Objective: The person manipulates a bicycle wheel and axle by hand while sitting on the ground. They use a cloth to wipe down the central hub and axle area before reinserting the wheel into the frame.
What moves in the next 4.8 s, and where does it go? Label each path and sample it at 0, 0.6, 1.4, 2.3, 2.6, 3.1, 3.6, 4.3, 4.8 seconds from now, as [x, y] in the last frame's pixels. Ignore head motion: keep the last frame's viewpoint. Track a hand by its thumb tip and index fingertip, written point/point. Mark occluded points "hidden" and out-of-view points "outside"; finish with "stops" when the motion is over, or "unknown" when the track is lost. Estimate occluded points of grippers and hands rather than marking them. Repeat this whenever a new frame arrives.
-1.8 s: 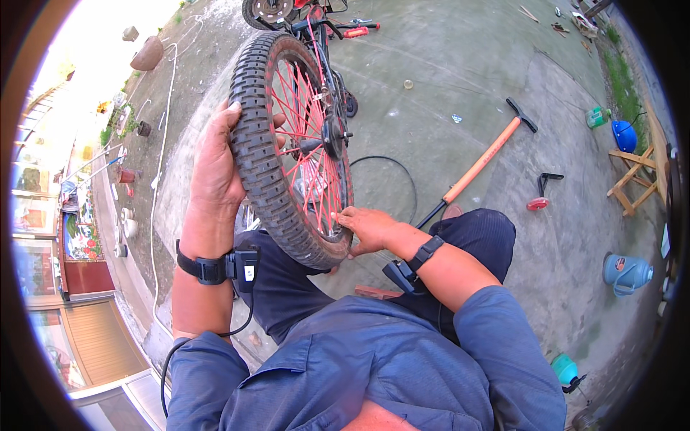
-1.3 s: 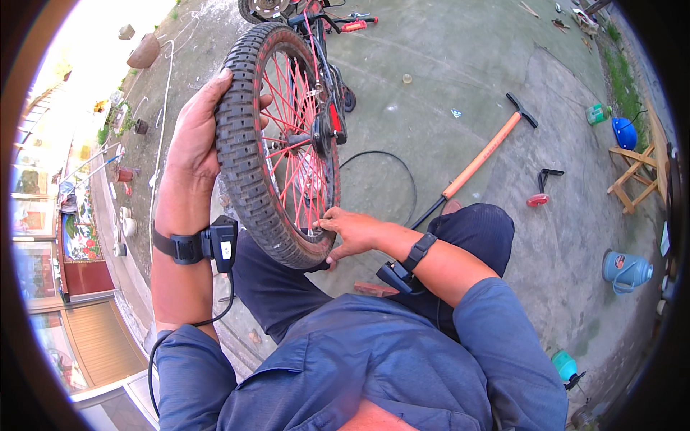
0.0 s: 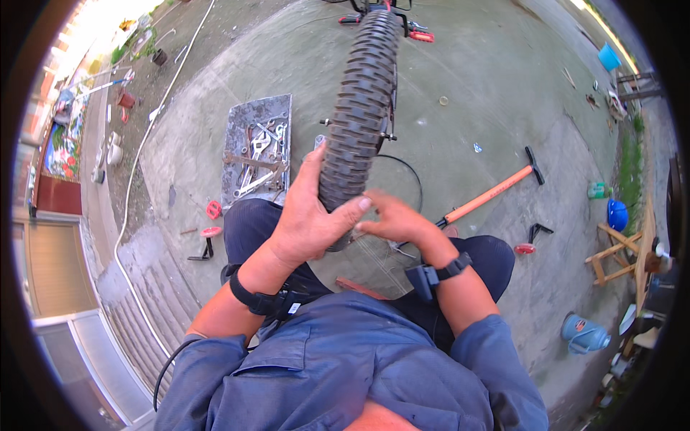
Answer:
bicycle wheel with red spokes and knobby tire: [362, 127] [339, 120] [356, 126] [365, 131] [362, 128] [363, 128] [363, 129] [359, 133] [385, 140]
left hand: [366, 203]/[335, 147] [386, 209]/[349, 139] [391, 186]/[367, 141] [390, 203]/[366, 159] [384, 194]/[361, 156] [384, 194]/[366, 158] [388, 194]/[366, 157] [391, 189]/[371, 158] [340, 137]/[343, 136]
right hand: [358, 229]/[354, 193] [362, 122]/[374, 108] [379, 121]/[381, 118] [376, 138]/[379, 135] [370, 130]/[378, 130] [380, 126]/[376, 129] [383, 127]/[377, 128] [404, 124]/[393, 132] [437, 129]/[434, 132]

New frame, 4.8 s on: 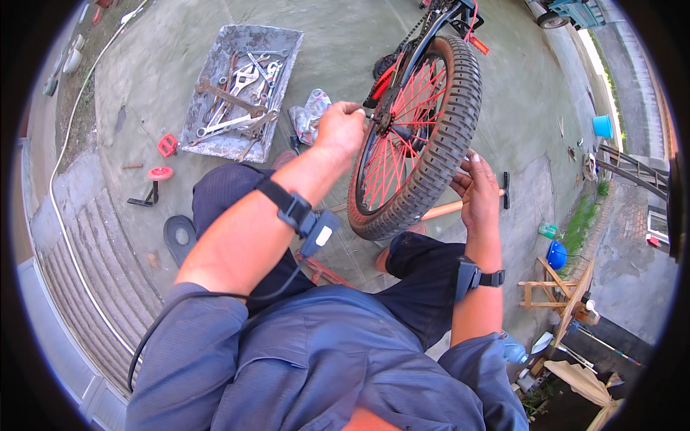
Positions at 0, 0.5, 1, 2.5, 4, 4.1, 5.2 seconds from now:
bicycle wheel with red spokes and knobby tire: [414, 136] [403, 134] [369, 129] [408, 139] [415, 145] stops
left hand: [364, 112]/[361, 109] [357, 114]/[355, 118] [353, 123]/[354, 121] [362, 117]/[353, 131] [367, 116]/[358, 133] [367, 116]/[358, 133] [377, 125]/[368, 133]
right hand: [476, 153]/[465, 150] [426, 152]/[419, 149] [415, 144]/[408, 150] [422, 149]/[416, 158] [434, 163]/[427, 163] stops

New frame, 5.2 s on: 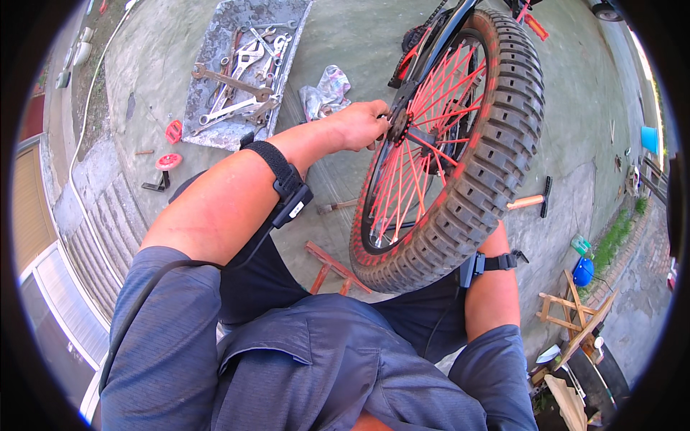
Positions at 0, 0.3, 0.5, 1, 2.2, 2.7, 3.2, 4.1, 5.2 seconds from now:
bicycle wheel with red spokes and knobby tire: [444, 149] [445, 149] [442, 147] [383, 124] [372, 112] [368, 109] stops
left hand: [395, 120]/[383, 128] [395, 118]/[383, 132] [393, 117]/[383, 129] [367, 108]/[373, 115] [354, 110]/[356, 113] [350, 106]/[351, 107] [347, 108]/[347, 107] [350, 109]/[345, 109] [353, 95]/[346, 109]
right hand: [462, 166]/[456, 165] [460, 154]/[454, 154] [457, 164]/[451, 163] [436, 149]/[431, 144] [442, 138]/[433, 154] [436, 138]/[429, 151] [438, 139]/[433, 154] [435, 136]/[428, 146] [435, 138]/[430, 147]

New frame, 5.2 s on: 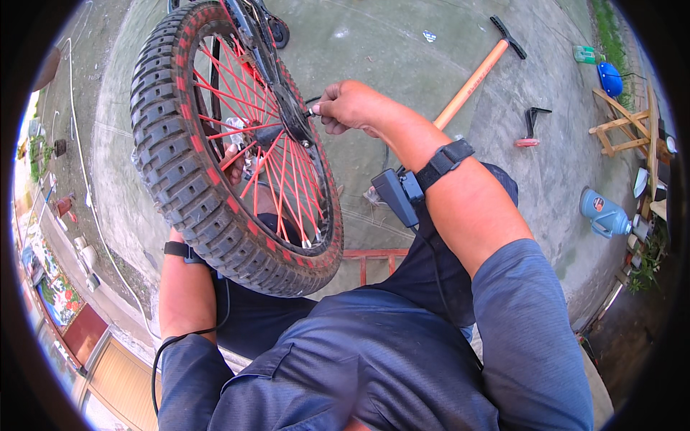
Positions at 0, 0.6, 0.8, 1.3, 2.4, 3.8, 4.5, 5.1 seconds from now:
bicycle wheel with red spokes and knobby tire: [238, 145] [315, 105] [329, 102] [333, 102] [339, 103] [329, 110] stops
left hand: [227, 144]/[235, 155] [255, 131]/[261, 149] [261, 131]/[265, 146] [262, 126]/[268, 147] [263, 132]/[269, 145] [263, 143]/[265, 136] [263, 136]/[267, 137] [261, 132]/[268, 139]
right hand: [309, 105]/[317, 115] [345, 92]/[352, 108] [363, 86]/[367, 101] [370, 82]/[371, 94] [374, 87]/[370, 90] [395, 88]/[391, 87] [392, 89]/[389, 89] [390, 89]/[386, 89]

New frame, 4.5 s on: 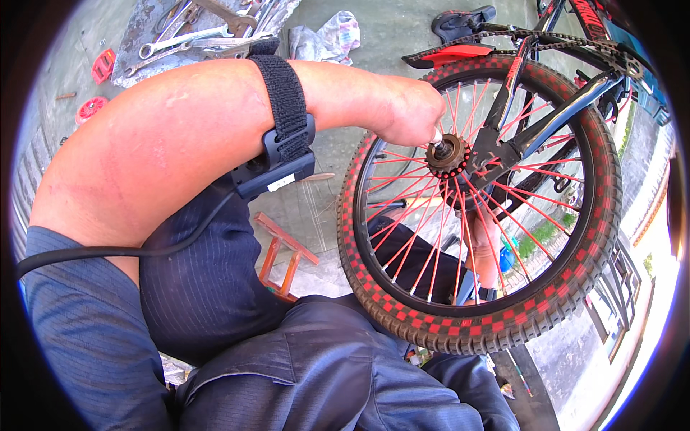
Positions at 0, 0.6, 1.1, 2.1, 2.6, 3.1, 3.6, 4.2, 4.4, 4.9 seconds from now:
bicycle wheel with red spokes and knobby tire: [478, 200] [477, 202] [478, 202] [481, 238] [481, 238] [481, 238] [476, 239] [477, 246] stops
left hand: [435, 142]/[418, 130] [439, 139]/[417, 133] [442, 139]/[446, 132] [552, 283]/[530, 222] [347, 279]/[334, 261] [334, 243]/[321, 240] [340, 243]/[324, 220] [344, 248]/[332, 225] [347, 252]/[331, 220] [346, 251]/[335, 226]
right hand: [474, 201]/[468, 192] [475, 201]/[468, 191] [476, 197]/[469, 186] [497, 263]/[482, 252] [475, 269]/[460, 257] [469, 264]/[455, 254] [468, 261]/[454, 251] stops

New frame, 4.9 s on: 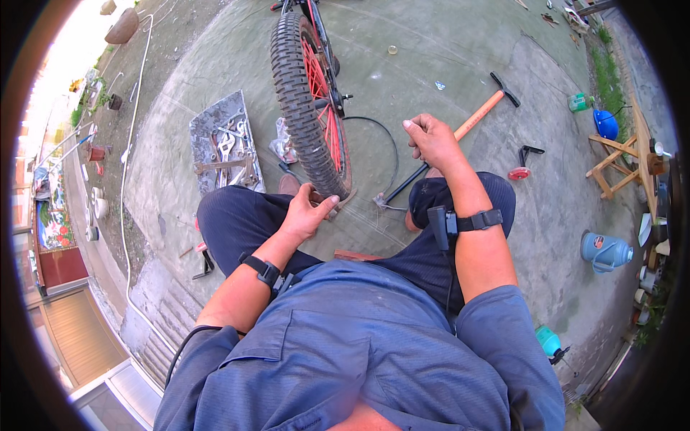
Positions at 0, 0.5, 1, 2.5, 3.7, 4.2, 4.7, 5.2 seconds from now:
left hand: [335, 198]/[324, 192] [336, 197]/[324, 192] [337, 198]/[325, 191] [335, 199]/[322, 192] [341, 200]/[325, 189] [344, 202]/[328, 190] stops
right hand: [404, 122]/[408, 132] [402, 125]/[407, 133] [401, 127]/[407, 132] [400, 131]/[408, 123] [405, 139]/[409, 132] [403, 143]/[407, 138] [413, 145]/[417, 140] [419, 150]/[421, 148]

